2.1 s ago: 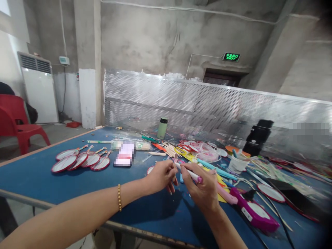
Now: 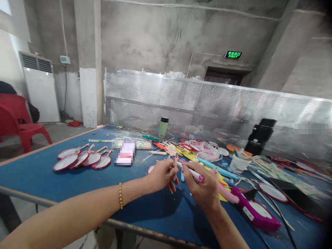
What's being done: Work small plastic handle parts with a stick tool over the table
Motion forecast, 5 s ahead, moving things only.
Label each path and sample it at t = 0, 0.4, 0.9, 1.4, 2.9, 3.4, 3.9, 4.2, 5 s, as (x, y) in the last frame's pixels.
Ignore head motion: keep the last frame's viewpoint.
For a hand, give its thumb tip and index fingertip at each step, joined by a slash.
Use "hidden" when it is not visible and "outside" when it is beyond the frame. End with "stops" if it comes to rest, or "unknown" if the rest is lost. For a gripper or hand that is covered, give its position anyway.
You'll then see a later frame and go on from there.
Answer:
white marker with pink end: (190, 172) (190, 172) (189, 172) (194, 170) (191, 160) (189, 162) (189, 162) (188, 162) (191, 161)
small thin handle stick: (174, 167) (175, 167) (174, 167) (175, 166) (169, 160) stops
left hand: (180, 169)/(177, 172) (181, 169)/(177, 173) (181, 169)/(177, 173) (181, 170)/(177, 173) (172, 162)/(171, 166) (172, 161)/(170, 168) (172, 162)/(171, 167) (171, 163)/(171, 167) (174, 162)/(172, 167)
right hand: (185, 166)/(182, 168) (185, 167)/(182, 169) (185, 167)/(181, 169) (188, 166)/(184, 166) (188, 159)/(185, 156) (185, 162)/(182, 158) (185, 164)/(181, 159) (184, 164)/(181, 159) (189, 160)/(185, 157)

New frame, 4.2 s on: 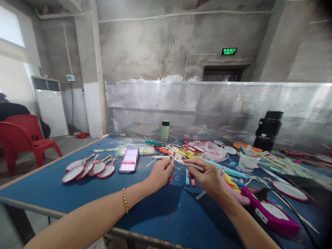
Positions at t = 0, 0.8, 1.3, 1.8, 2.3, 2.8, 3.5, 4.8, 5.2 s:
left hand: (173, 166)/(174, 171) (176, 165)/(174, 170) (179, 167)/(175, 170) stops

